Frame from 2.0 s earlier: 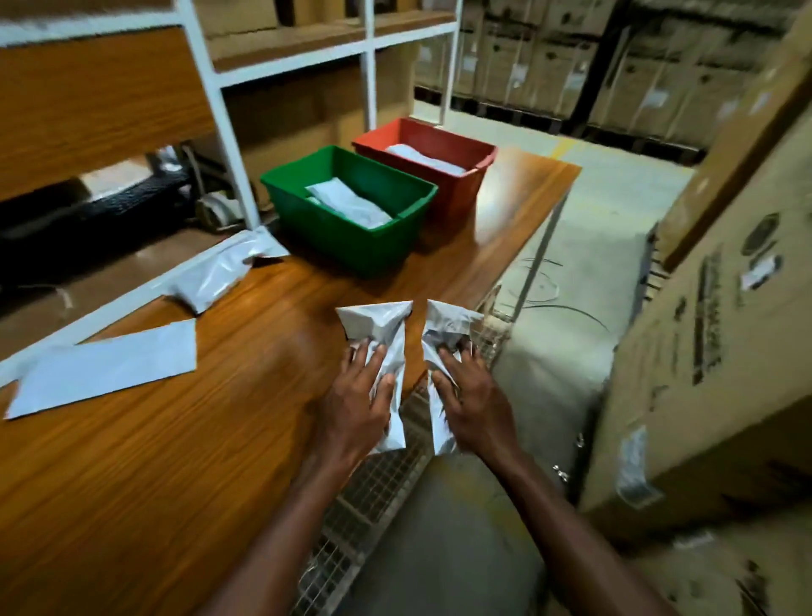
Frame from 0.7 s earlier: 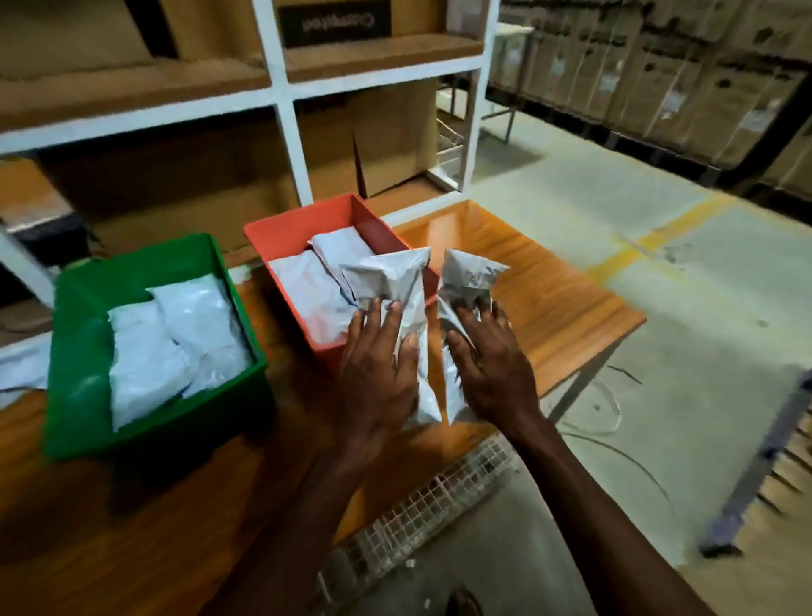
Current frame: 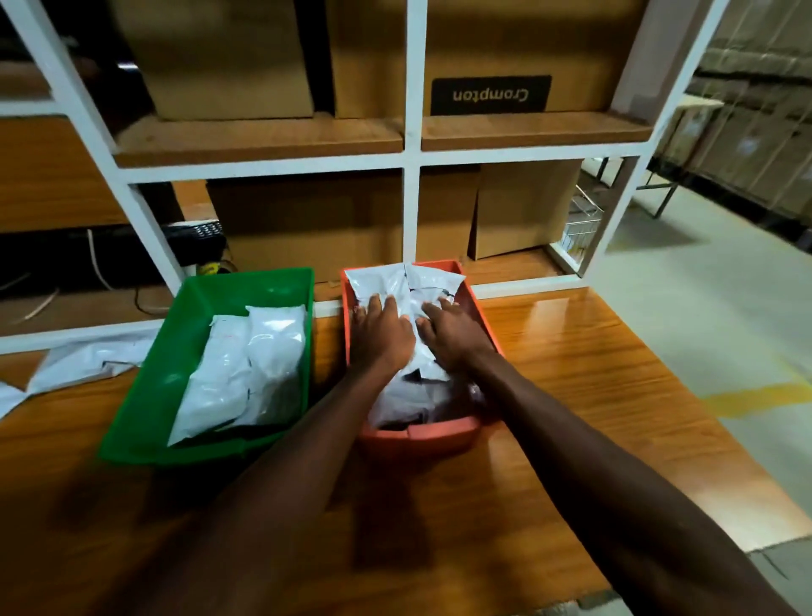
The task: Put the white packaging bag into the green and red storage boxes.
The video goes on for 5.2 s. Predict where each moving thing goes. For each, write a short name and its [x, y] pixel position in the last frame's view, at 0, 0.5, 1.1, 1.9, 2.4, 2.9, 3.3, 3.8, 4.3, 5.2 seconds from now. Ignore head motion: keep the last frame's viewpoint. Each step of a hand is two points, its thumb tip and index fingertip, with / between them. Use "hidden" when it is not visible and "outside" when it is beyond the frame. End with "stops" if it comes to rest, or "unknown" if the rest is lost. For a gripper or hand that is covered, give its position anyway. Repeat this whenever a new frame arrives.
white packaging bag: [383, 311] [385, 352] [372, 343] stops
white packaging bag: [434, 315] [433, 341] stops
white packaging bag: [6, 399] [6, 399] [6, 399] [6, 399] [6, 399] [6, 399] [6, 399] outside outside outside
white packaging bag: [91, 359] [91, 359] [91, 359] [91, 359] [91, 359] [91, 359] [91, 359] [92, 348] [44, 386] [20, 439]
left hand: [404, 317]/[390, 299] [408, 354]/[390, 326] [361, 434]/[337, 403] outside outside outside outside outside outside outside
right hand: [423, 321]/[429, 319] [408, 341]/[422, 320] [388, 416]/[390, 388] outside outside outside outside/[15, 366] [9, 385]/[61, 365] outside/[13, 397] outside/[8, 413]

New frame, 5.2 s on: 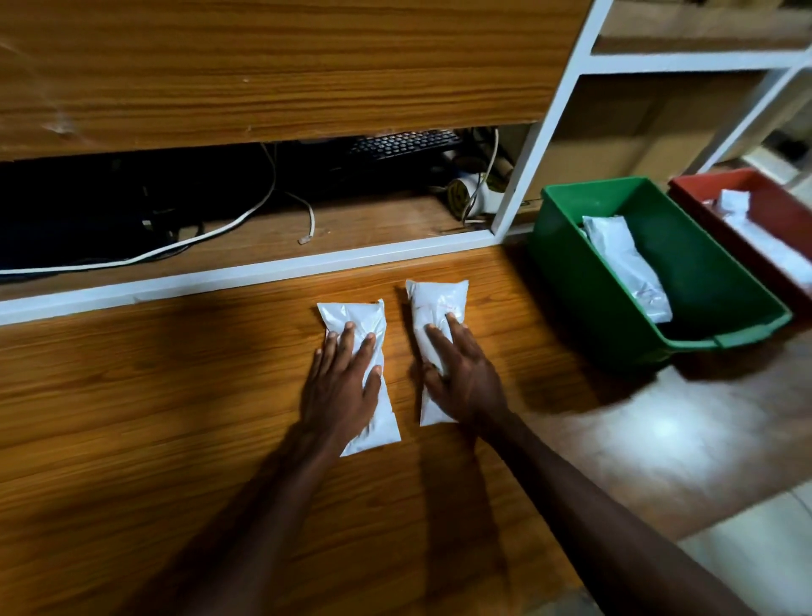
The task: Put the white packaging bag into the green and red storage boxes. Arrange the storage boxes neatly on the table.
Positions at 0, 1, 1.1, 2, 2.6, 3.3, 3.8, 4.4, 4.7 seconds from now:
white packaging bag: [360, 375] outside outside outside [722, 276] [589, 277] [604, 280] stops
white packaging bag: [439, 349] outside outside outside [750, 245] [631, 256] [644, 258] [650, 248] [650, 248]
left hand: [376, 369]/[369, 336] outside/[737, 585] outside/[785, 606] outside [762, 260]/[728, 219] [622, 275]/[590, 245] [640, 256]/[610, 231] outside/[797, 237] outside
right hand: [423, 366]/[431, 325] outside outside outside [777, 263]/[758, 216] [629, 280]/[624, 240] [650, 260]/[639, 227] outside outside

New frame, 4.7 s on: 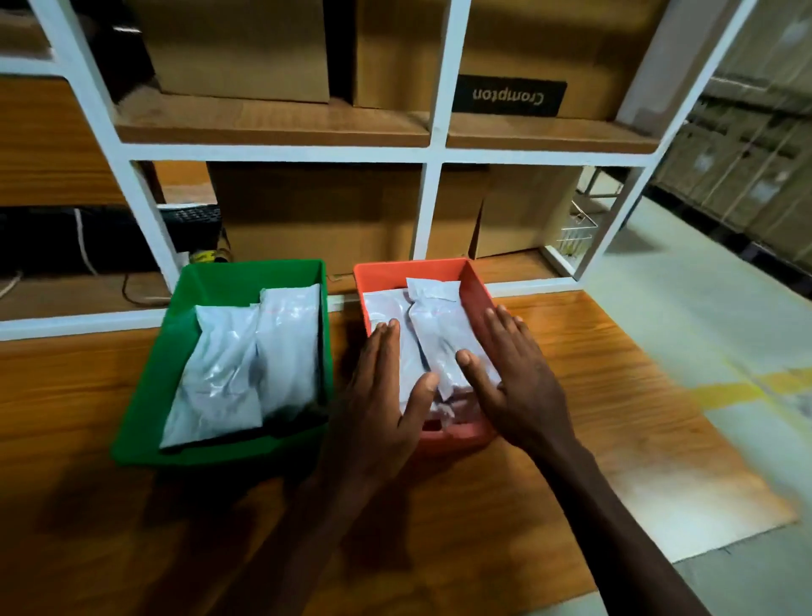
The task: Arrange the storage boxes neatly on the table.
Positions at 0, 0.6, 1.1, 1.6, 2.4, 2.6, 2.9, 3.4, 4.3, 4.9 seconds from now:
red storage box: [429, 356] [431, 355] [436, 353] [519, 335] [576, 323] [580, 323] [613, 319] stops
green storage box: [235, 365] [235, 365] [235, 365] [235, 365] [235, 365] [235, 365] [235, 365] [235, 365] [254, 368] [307, 354]
left hand: [431, 372]/[394, 317] [382, 328]/[357, 318] [388, 328]/[388, 333] [483, 305]/[481, 301] [580, 299]/[568, 301] [580, 294]/[583, 297] [604, 273]/[569, 270] [471, 339]/[430, 303] [164, 357]/[133, 333] [214, 349]/[217, 331]
right hand: [463, 351]/[489, 304] [503, 318]/[494, 325] [512, 313]/[489, 328] [604, 310]/[586, 323] [682, 298]/[671, 308] [698, 274]/[669, 286] [705, 245]/[674, 239] [519, 315]/[511, 285] [295, 342]/[320, 336] [373, 327]/[362, 321]

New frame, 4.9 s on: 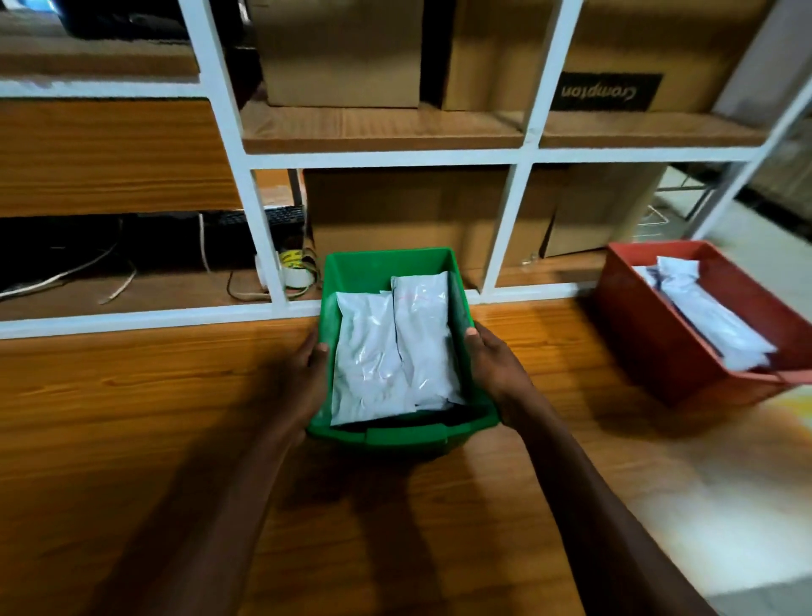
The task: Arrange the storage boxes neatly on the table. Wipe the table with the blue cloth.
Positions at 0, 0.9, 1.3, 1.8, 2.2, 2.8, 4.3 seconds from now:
green storage box: [397, 349] [565, 334] [564, 337] [575, 337] [579, 334] [579, 334] hidden
left hand: [323, 343]/[320, 326] [544, 315]/[527, 303] [547, 326]/[536, 316] [551, 325]/[533, 315] [603, 334]/[567, 310] [455, 589]/[418, 549] outside
right hand: [470, 326]/[454, 319] [675, 308]/[666, 318] [670, 320]/[664, 302] [667, 322]/[666, 301] [663, 334]/[653, 312] [468, 548]/[464, 510] outside

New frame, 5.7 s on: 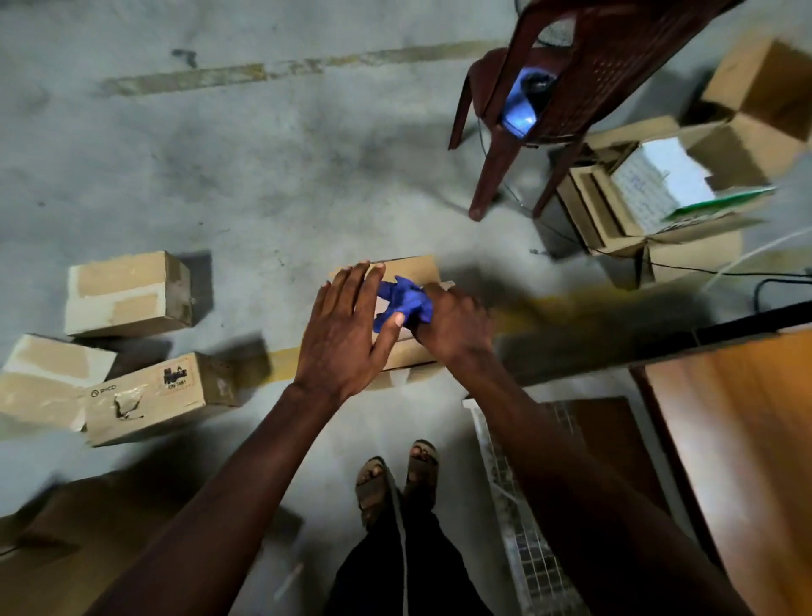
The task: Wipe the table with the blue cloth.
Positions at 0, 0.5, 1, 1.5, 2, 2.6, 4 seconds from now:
blue cloth: [403, 302] [696, 404] outside outside outside outside outside
left hand: [396, 311]/[375, 272] [598, 434]/[575, 338] outside outside outside outside/[765, 470] [807, 522]/[763, 432]
right hand: [410, 319]/[426, 294] [687, 450]/[695, 392] outside outside outside outside outside

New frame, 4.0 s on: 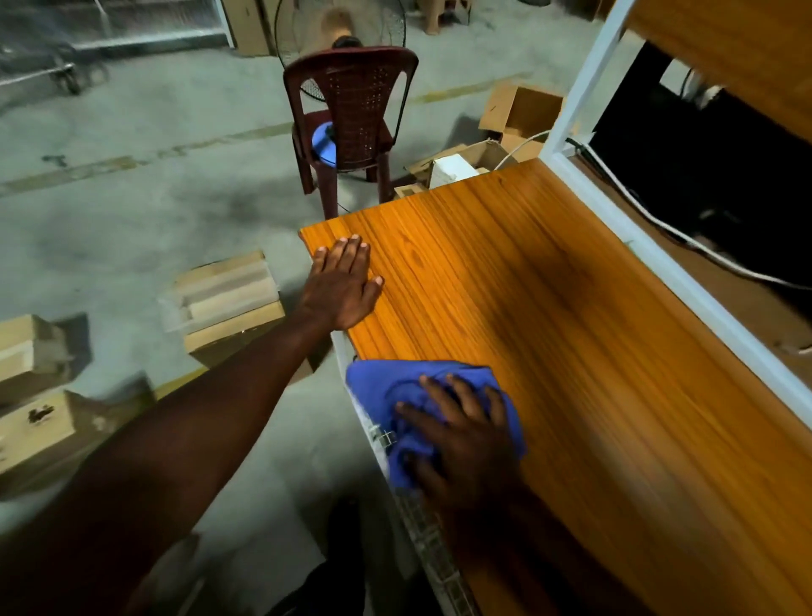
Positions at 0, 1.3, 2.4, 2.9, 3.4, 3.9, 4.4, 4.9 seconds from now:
blue cloth: [431, 413] [788, 438] [795, 577] outside outside outside outside outside
left hand: [379, 278]/[362, 245] [457, 325]/[427, 283] [548, 452]/[504, 390] [613, 530]/[561, 449] [622, 546]/[568, 463] outside outside outside
right hand: [409, 461]/[402, 408] [747, 443]/[757, 407] [748, 601]/[737, 533] outside/[798, 581] outside outside outside outside

